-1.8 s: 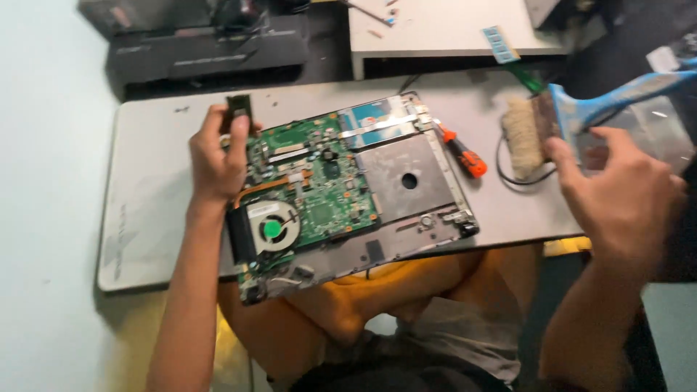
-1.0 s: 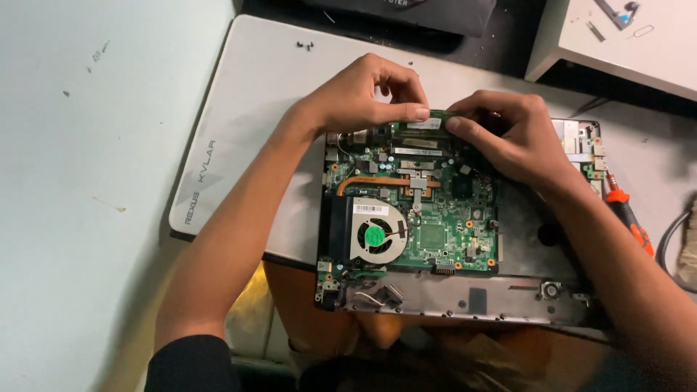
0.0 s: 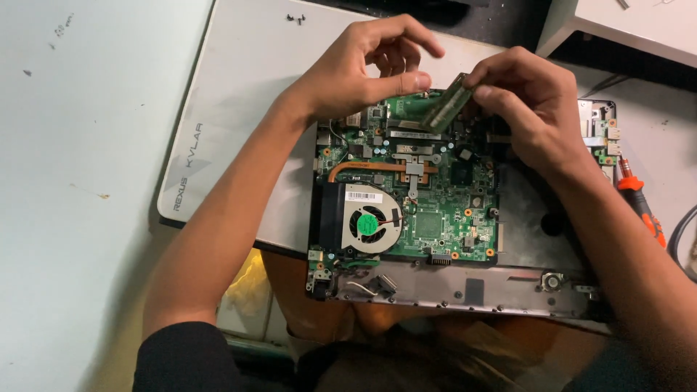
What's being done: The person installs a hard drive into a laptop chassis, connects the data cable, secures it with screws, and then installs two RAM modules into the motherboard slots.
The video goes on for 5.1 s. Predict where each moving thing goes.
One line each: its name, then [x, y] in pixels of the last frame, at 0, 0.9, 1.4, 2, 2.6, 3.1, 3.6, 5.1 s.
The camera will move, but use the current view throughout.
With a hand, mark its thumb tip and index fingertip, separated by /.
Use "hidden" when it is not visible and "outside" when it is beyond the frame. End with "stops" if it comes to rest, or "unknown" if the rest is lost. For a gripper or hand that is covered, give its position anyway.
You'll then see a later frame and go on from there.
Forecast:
green RAM module: [448, 105] [434, 92] [418, 104] [420, 104] [420, 105] [417, 106] [414, 108] hidden
left hand: [430, 83]/[439, 59] [419, 97]/[422, 85] [405, 102]/[404, 97] [403, 102]/[401, 100] [402, 100]/[402, 101] [400, 106]/[399, 103] [398, 103]/[390, 109] [430, 94]/[419, 96]
right hand: [471, 92]/[470, 88] [454, 92]/[452, 79] [439, 106]/[440, 98] [441, 102]/[441, 97] [440, 101]/[441, 98] [437, 108]/[442, 104] [442, 119]/[430, 106] [450, 113]/[447, 91]

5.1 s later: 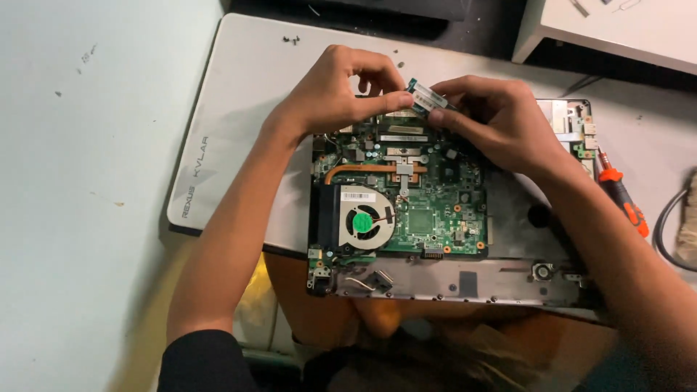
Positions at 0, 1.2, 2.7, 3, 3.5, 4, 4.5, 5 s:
blue RAM module: [428, 99] [424, 82] [405, 123] [404, 125] stops
left hand: [412, 103]/[403, 106] [420, 98]/[405, 93] [397, 117]/[396, 114] [395, 121]/[393, 119] [395, 125]/[390, 119] [393, 124]/[389, 121] [391, 129]/[388, 125] [391, 131]/[384, 119]
right hand: [433, 121]/[429, 101] [464, 91]/[446, 89] [427, 124]/[422, 111] [426, 123]/[420, 112] [425, 127]/[419, 114] [424, 126]/[421, 117] [423, 131]/[418, 119] [430, 135]/[419, 124]

